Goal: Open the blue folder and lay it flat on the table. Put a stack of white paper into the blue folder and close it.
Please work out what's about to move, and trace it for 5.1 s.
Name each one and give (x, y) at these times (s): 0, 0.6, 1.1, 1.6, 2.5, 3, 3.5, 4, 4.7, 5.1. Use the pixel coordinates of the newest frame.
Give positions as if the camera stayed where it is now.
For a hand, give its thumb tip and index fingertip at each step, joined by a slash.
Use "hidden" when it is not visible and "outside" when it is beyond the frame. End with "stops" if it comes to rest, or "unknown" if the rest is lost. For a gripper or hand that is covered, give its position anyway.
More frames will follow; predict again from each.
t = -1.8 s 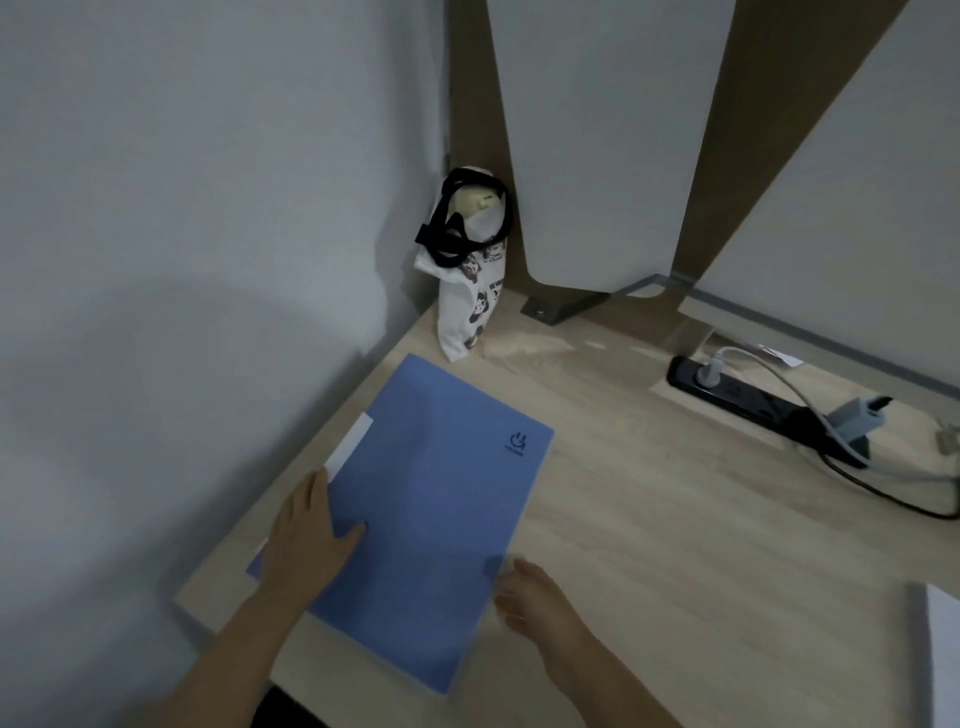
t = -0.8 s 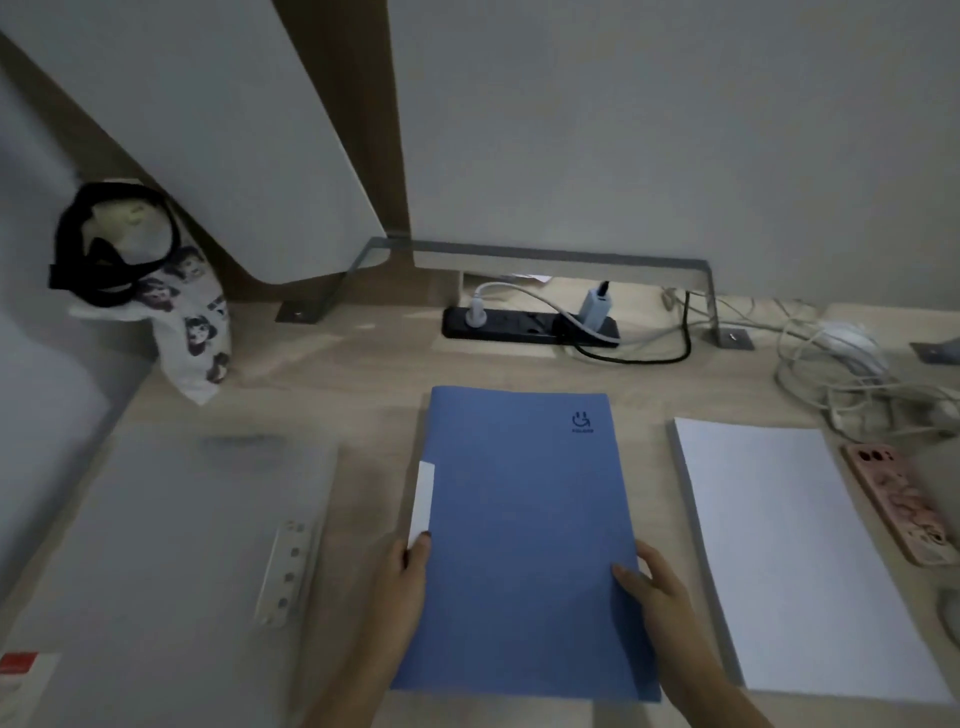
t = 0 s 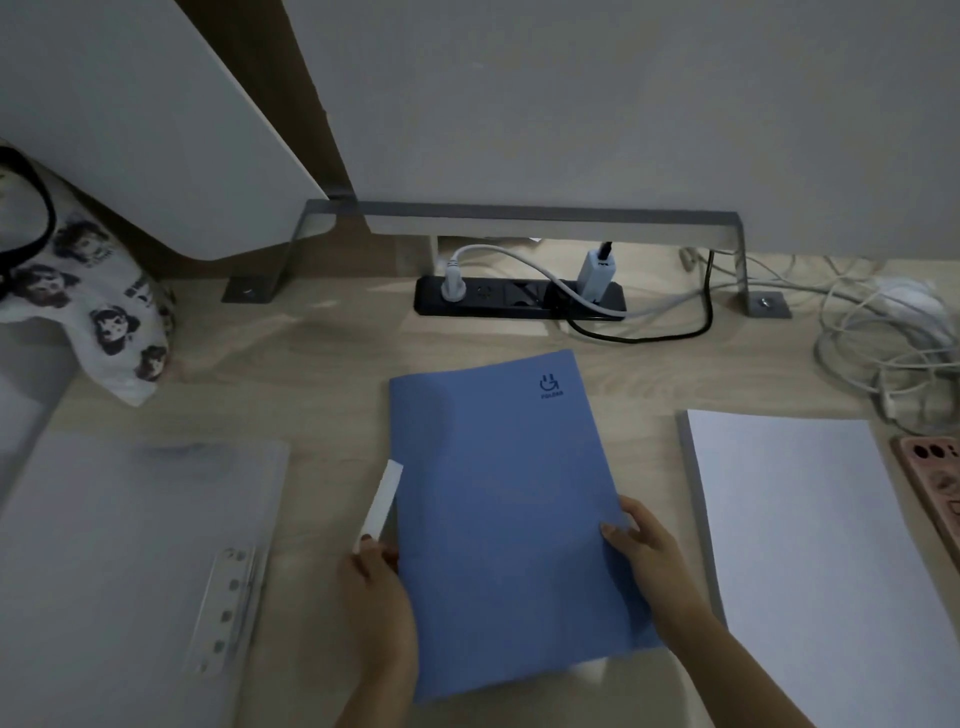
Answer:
blue folder: (513, 518) (552, 547) (559, 550) (474, 551) (431, 547) (435, 546) (448, 551) (440, 546) stops
small white strip: (381, 503) (390, 477) (378, 482) (378, 482) hidden hidden hidden hidden hidden hidden
left hand: (363, 534)/(403, 551) (397, 513)/(379, 478) (476, 556)/(437, 501) (383, 531)/(398, 506) (365, 612)/(383, 522) (427, 558)/(448, 493) (428, 590)/(446, 548) (552, 551)/(534, 508) (721, 554)/(741, 556) (756, 557)/(767, 543)
right hand: (604, 521)/(594, 501) (649, 573)/(646, 541) (643, 556)/(642, 538) (374, 633)/(412, 527) (395, 589)/(436, 524) (415, 589)/(455, 520) (499, 593)/(544, 538) (679, 564)/(677, 538) (766, 577)/(756, 535) (765, 563)/(763, 535)

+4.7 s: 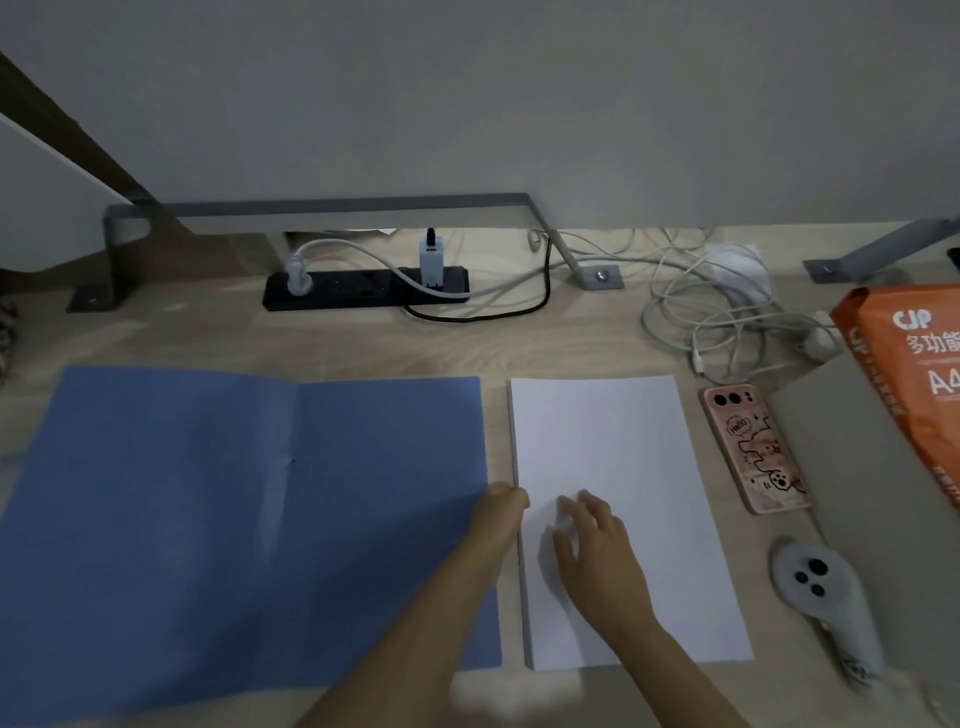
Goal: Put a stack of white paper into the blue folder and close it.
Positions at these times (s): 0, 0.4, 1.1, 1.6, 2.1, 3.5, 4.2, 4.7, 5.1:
blue folder: (270, 525) (270, 525) (270, 525) (270, 525) (270, 525) (270, 525) (258, 532) (264, 521) (359, 522)
thin stack of white paper: (622, 518) (632, 518) (636, 515) (642, 514) (644, 513) (392, 525) (395, 512) (395, 513) (425, 515)
left hand: (521, 507)/(530, 507) (538, 505)/(553, 492) (553, 509)/(565, 490) (541, 513)/(545, 491) (582, 485)/(573, 473) (262, 583)/(274, 564) (188, 691)/(191, 694) (228, 695)/(224, 684) (267, 603)/(279, 617)
right hand: (556, 523)/(561, 488) (549, 510)/(563, 487) (560, 507)/(561, 488) (577, 509)/(575, 495) (594, 506)/(581, 531) (451, 563)/(449, 544) (439, 558)/(433, 540) (438, 553)/(436, 535) (474, 517)/(431, 538)

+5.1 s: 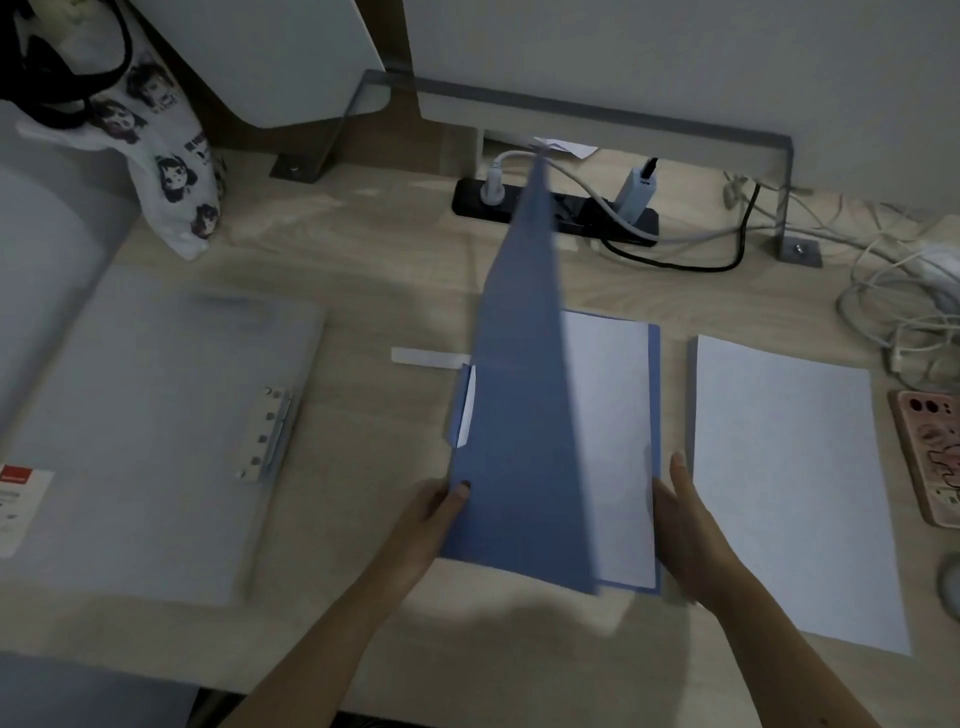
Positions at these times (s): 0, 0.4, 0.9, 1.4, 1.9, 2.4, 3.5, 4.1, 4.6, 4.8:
blue folder: (533, 435) (571, 438) (568, 438) (543, 461) (539, 486) (541, 489) (572, 490) (492, 445) (435, 422) (418, 424)
small white strip: (430, 359) (430, 359) (430, 359) (430, 359) (430, 359) (430, 359) (450, 418) (394, 383) (346, 379) (339, 392)
left hand: (463, 484)/(479, 498) (477, 494)/(484, 480) (482, 472)/(492, 455) (449, 486)/(468, 476) (438, 432)/(462, 450) (435, 429)/(424, 470) (460, 412)/(460, 423) (416, 388)/(405, 394) (351, 400)/(336, 360) (286, 389)/(276, 355)
right hand: (671, 456)/(608, 466) (672, 452)/(611, 463) (627, 470)/(617, 482) (607, 475)/(599, 446) (609, 500)/(600, 467) (600, 512)/(599, 475) (635, 507)/(633, 477) (549, 462)/(556, 443) (505, 454)/(532, 450) (496, 452)/(517, 423)

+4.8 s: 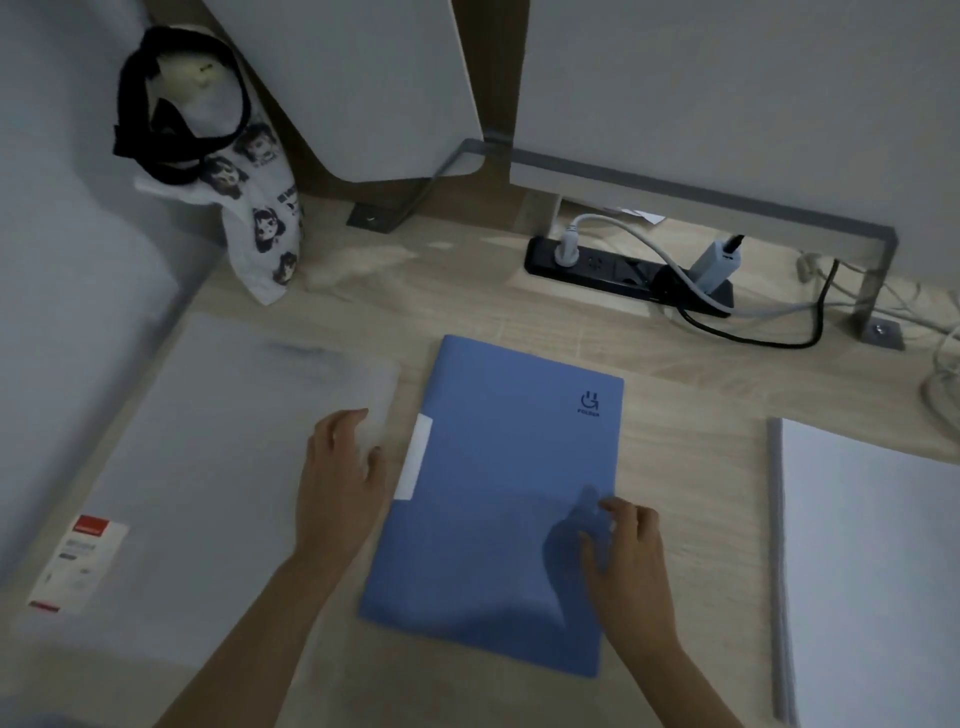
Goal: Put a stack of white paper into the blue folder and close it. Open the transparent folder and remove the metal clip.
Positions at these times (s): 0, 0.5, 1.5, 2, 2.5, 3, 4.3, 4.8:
transparent clip folder: (228, 483) (244, 490) (553, 519) (618, 544) (600, 550) (460, 493) (484, 510) (490, 497)
left hand: (369, 452)/(360, 414) (190, 465)/(110, 444) (465, 463)/(456, 465) (558, 524)/(505, 471) (570, 477)/(569, 447) (288, 436)/(310, 438) (254, 460)/(280, 448) (303, 364)/(297, 424)
right hand: (580, 534)/(600, 504) (336, 532)/(335, 508) (661, 570)/(680, 522) (757, 589)/(749, 545) (660, 525)/(635, 459) (433, 519)/(450, 463) (448, 593)/(490, 484) (448, 577)/(488, 482)

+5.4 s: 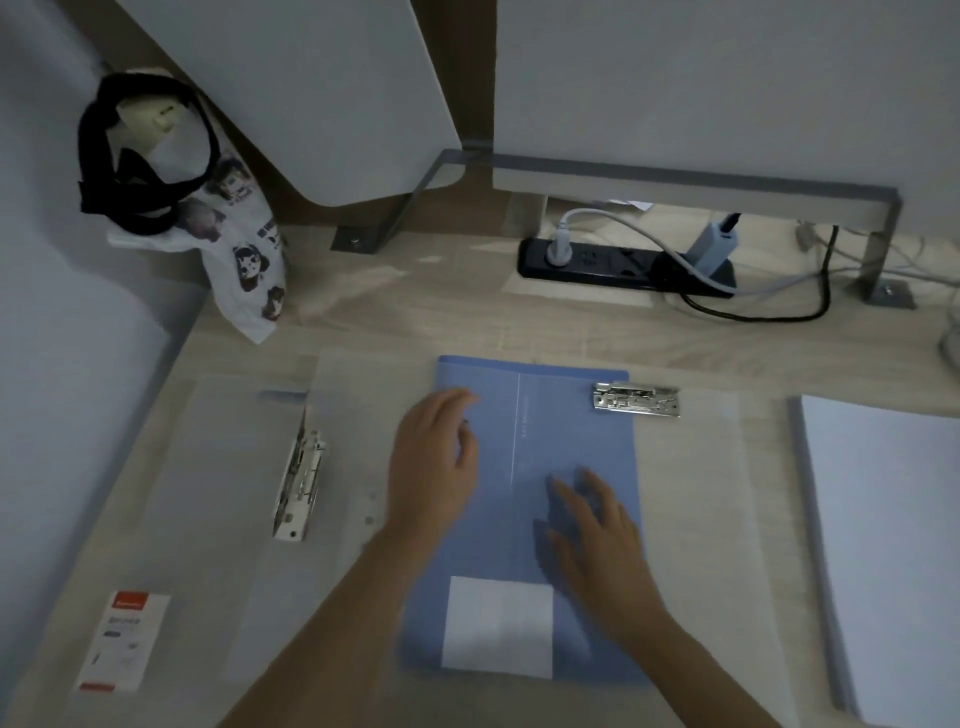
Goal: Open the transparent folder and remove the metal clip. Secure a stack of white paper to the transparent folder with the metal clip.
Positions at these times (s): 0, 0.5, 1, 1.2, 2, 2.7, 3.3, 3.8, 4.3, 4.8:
thin stack of white paper: (893, 563) (893, 563) (893, 563) (893, 563) (893, 563) (893, 563) (923, 567) (924, 564) (928, 565) (909, 561)
left hand: (462, 422)/(472, 397) (569, 453)/(536, 411) (562, 455)/(538, 407) (560, 456)/(537, 406) (565, 453)/(534, 409) (851, 567)/(871, 573) (894, 563)/(873, 550) (882, 568)/(865, 543) (871, 566)/(850, 543) (885, 544)/(877, 545)
right hand: (538, 520)/(549, 484) (598, 415)/(605, 382) (603, 408)/(611, 386) (654, 375)/(651, 375) (863, 526)/(840, 495) (878, 582)/(867, 547) (898, 567)/(886, 540) (905, 562)/(894, 542) (908, 559)/(883, 546) (928, 567)/(882, 550)

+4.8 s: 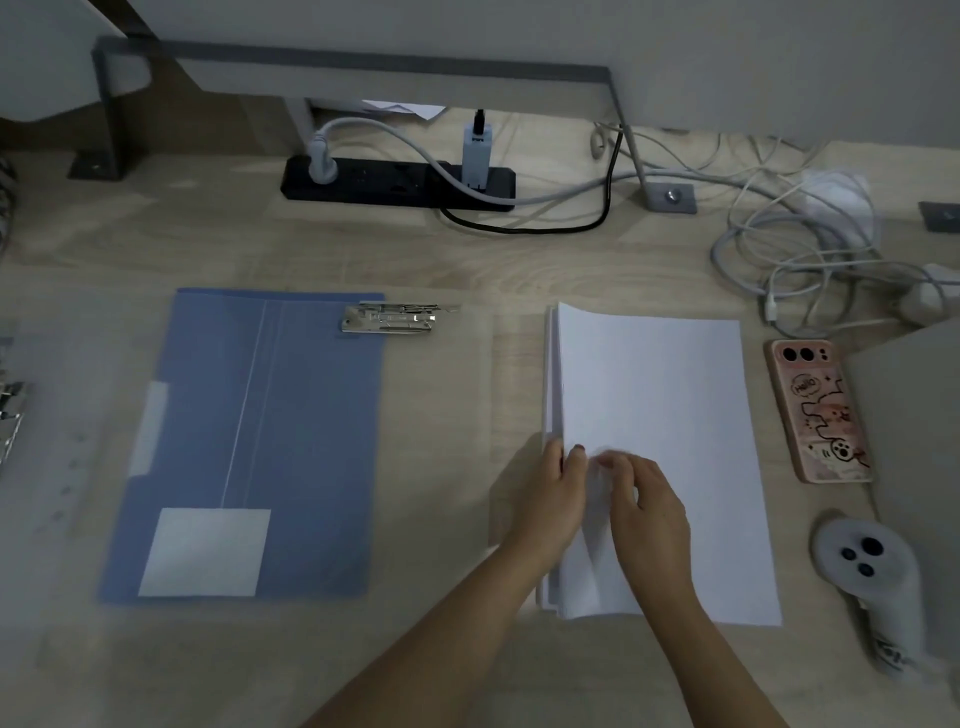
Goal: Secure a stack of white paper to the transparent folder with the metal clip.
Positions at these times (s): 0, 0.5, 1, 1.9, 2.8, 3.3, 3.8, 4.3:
thin stack of white paper: (663, 462) (632, 435) (435, 465) (425, 474) (421, 463) (424, 462) (427, 465) (421, 469)
left hand: (583, 444)/(587, 446) (532, 438)/(542, 412) (286, 477)/(284, 452) (262, 467)/(271, 457) (264, 454)/(261, 467) (267, 450)/(261, 462) (291, 462)/(308, 415) (310, 460)/(307, 406)
right hand: (621, 461)/(597, 451) (705, 447)/(708, 425) (488, 460)/(472, 452) (456, 483)/(445, 473) (458, 455)/(462, 441) (464, 452)/(473, 443) (456, 455)/(483, 439) (424, 312)/(432, 284)

